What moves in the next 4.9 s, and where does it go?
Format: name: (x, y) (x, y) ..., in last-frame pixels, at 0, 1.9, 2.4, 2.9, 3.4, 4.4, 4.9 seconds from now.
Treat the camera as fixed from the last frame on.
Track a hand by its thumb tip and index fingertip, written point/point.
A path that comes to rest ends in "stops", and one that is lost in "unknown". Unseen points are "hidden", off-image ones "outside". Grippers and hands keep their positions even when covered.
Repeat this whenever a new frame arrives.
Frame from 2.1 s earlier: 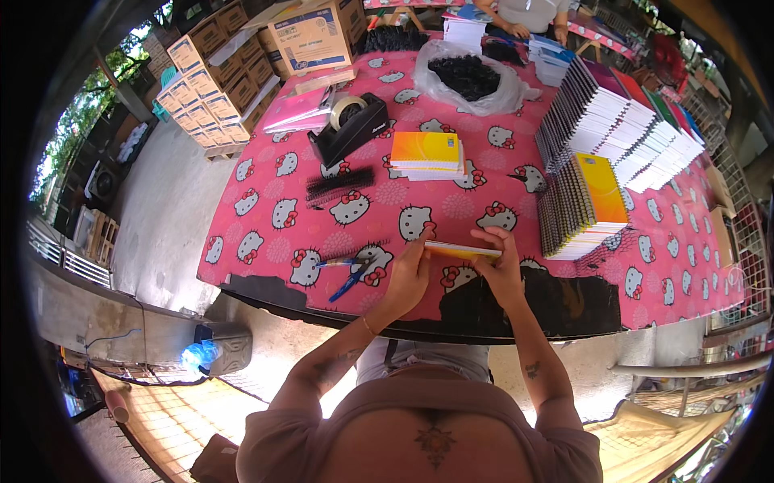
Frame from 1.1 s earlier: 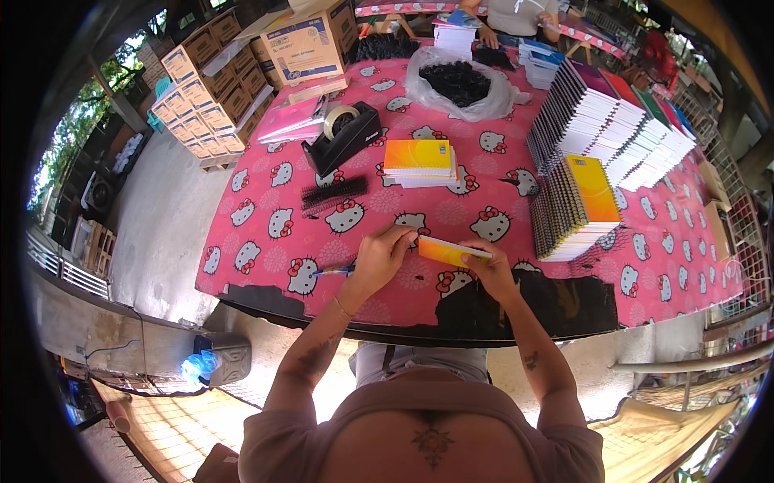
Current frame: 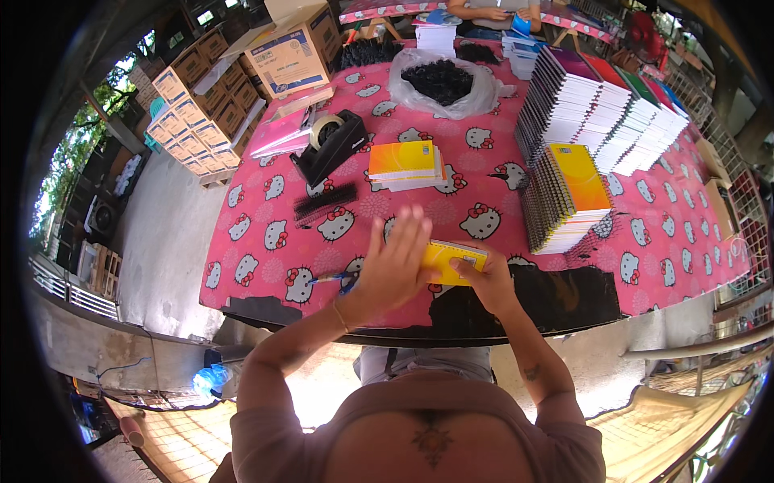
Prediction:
yellow-orange notebook: (452, 262) (436, 256) (461, 263) (455, 272) (582, 151) (576, 173) (576, 173)
yellow-orange notebook: (402, 159) (402, 159) (402, 159) (402, 159) (402, 159) (442, 219) (441, 261)
black spiral coil: (438, 242) (455, 255) hidden hidden hidden hidden hidden
left hand: (436, 272)/(420, 223) (461, 285)/(449, 235) (454, 263)/(458, 248) (452, 264)/(451, 257) (553, 171)/(569, 166) (421, 227)/(430, 211) (393, 175)/(395, 165)
right hand: (450, 263)/(447, 251) (446, 269)/(442, 260) (453, 269)/(452, 258) (472, 270)/(474, 262) (599, 215)/(623, 191) (477, 246)/(488, 222) (455, 262)/(461, 251)

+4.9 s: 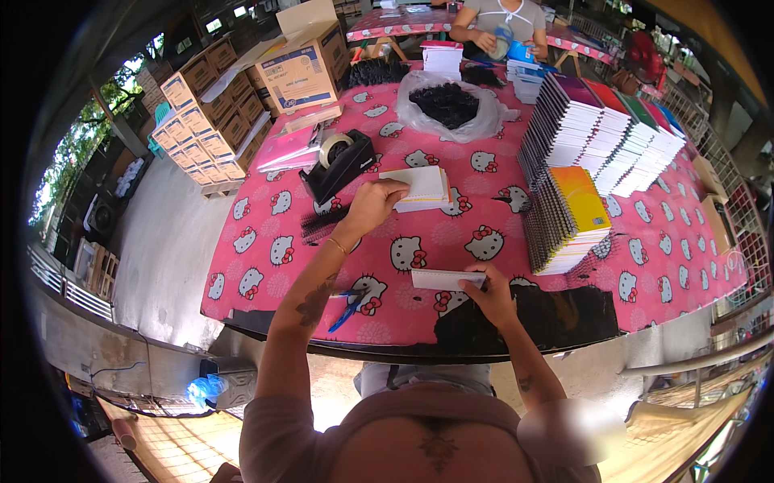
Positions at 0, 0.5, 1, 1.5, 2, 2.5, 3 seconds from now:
yellow notebook cover sheet: (411, 184) (437, 217) hidden hidden hidden hidden hidden
black spiral coil: hidden hidden hidden hidden (397, 264) (400, 264) (413, 261)
left hand: (404, 194)/(405, 185) (407, 212)/(416, 201) (419, 285)/(425, 260) (335, 213)/(332, 199) (397, 270)/(399, 258) (403, 265)/(401, 255) (413, 270)/(418, 256)
right hand: (461, 281)/(467, 271) (459, 289)/(466, 266) (451, 294)/(460, 273) (458, 281)/(454, 271) stops

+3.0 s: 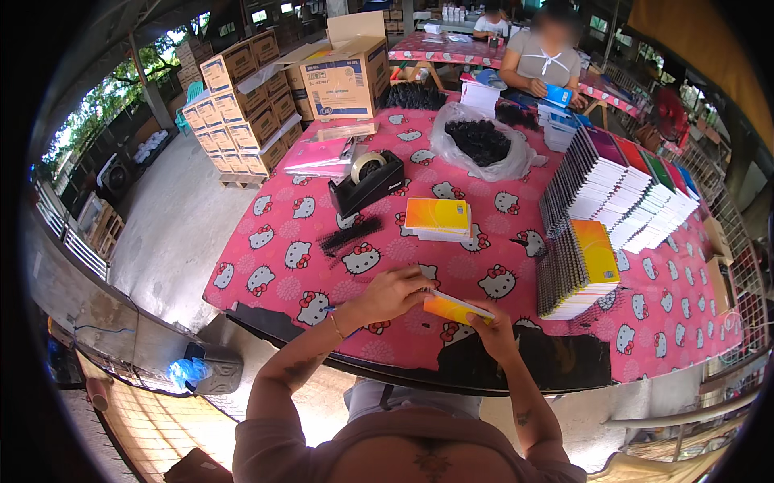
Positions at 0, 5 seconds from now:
yellow-orange notebook: (458, 309) (442, 324)
left hand: (426, 298)/(433, 286) (420, 315)/(418, 307)

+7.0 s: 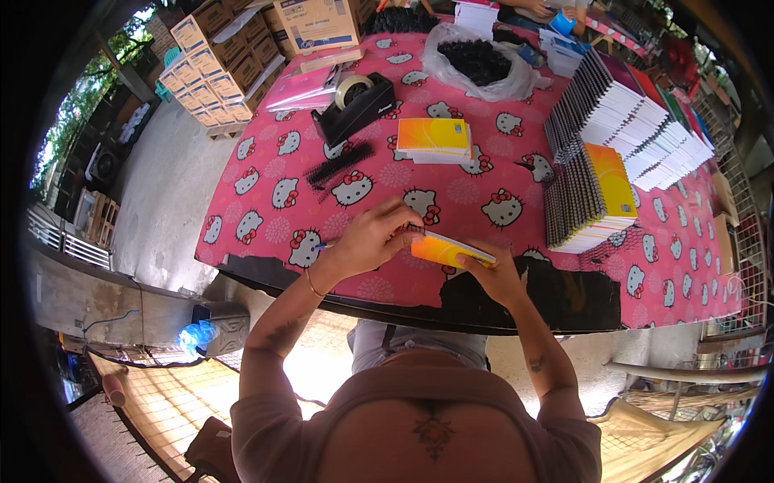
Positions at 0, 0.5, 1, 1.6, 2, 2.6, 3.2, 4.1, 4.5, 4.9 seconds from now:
yellow-orange notebook: (452, 250) (457, 251) (457, 257) (441, 245) (441, 250) (466, 263) (508, 234) (610, 185) stops
black spiral coil: (414, 228) (434, 227) (451, 242) (414, 228) (404, 229) hidden hidden hidden hidden hidden
left hand: (417, 241)/(422, 221) (445, 262)/(426, 207) (452, 265)/(444, 211) (461, 297)/(458, 246) (467, 298)/(465, 246) (463, 261)/(464, 250) (497, 240)/(500, 229) (606, 142)/(600, 119) (579, 189)/(563, 149) (428, 149)/(433, 137)
right hand: (459, 257)/(455, 243) (457, 255)/(454, 242) (449, 264)/(446, 249) (451, 255)/(445, 246) (449, 259)/(445, 249) (481, 264)/(478, 253) (514, 250)/(536, 221) (623, 185)/(626, 168) (658, 190)/(647, 176) (558, 238)/(564, 206)

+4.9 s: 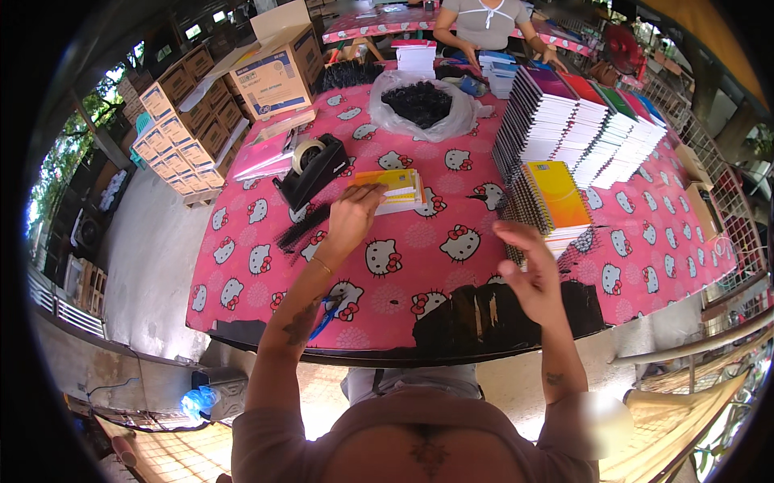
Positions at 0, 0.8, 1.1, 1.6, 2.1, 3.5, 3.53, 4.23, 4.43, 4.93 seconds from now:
yellow-orange notebook: (387, 185) (421, 283) (425, 276) (424, 278) (425, 280) (407, 291) (409, 290) (415, 288) (411, 281) (426, 291)
black spiral coil: hidden hidden (332, 240) (379, 271) (382, 270) hidden hidden (418, 282) (400, 274) (431, 290)
left hand: (380, 201)/(383, 189) (316, 231)/(312, 224) (347, 252)/(344, 235) (380, 275)/(379, 266) (384, 277)/(383, 267) (408, 290)/(387, 243) (409, 288)/(388, 241) (431, 309)/(413, 259) (429, 314)/(421, 277) (431, 308)/(422, 263)
right hand: (506, 262)/(505, 230) (433, 285)/(435, 271) (433, 281)/(430, 269) (432, 282)/(428, 271) (432, 286)/(427, 274) (408, 291)/(403, 278) (406, 294)/(401, 281) (408, 293)/(406, 286) (417, 287)/(415, 273) (423, 299)/(417, 288)

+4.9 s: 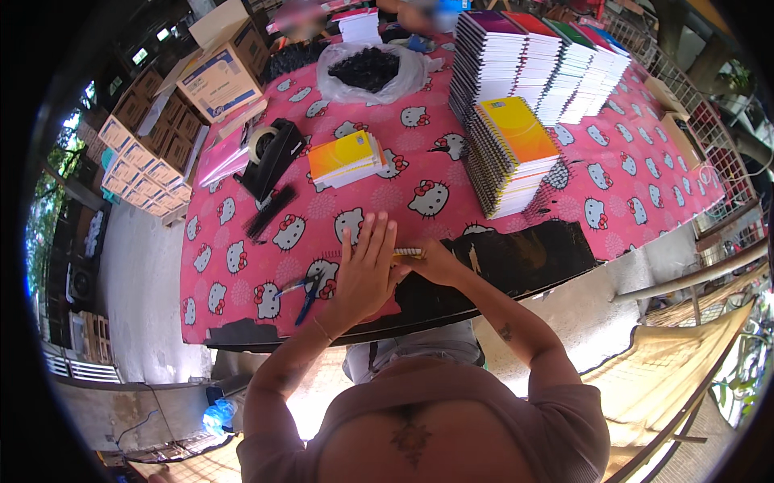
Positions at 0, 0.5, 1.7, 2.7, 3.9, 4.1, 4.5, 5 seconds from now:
yellow-orange notebook: (400, 254) (409, 254) (517, 129) stops
yellow-orange notebook: (340, 155) (340, 155) (340, 155) (413, 243) stops
left hand: (408, 270)/(390, 225) (400, 253)/(398, 245) (491, 144)/(513, 134) (288, 192)/(278, 185) (351, 246)/(351, 236) (353, 240)/(352, 230) (355, 246)/(353, 237) (354, 244)/(357, 245)
right hand: (400, 262)/(393, 252) (414, 255)/(410, 240) (536, 163)/(547, 133) (425, 245)/(428, 226) (414, 244)/(409, 234) stops

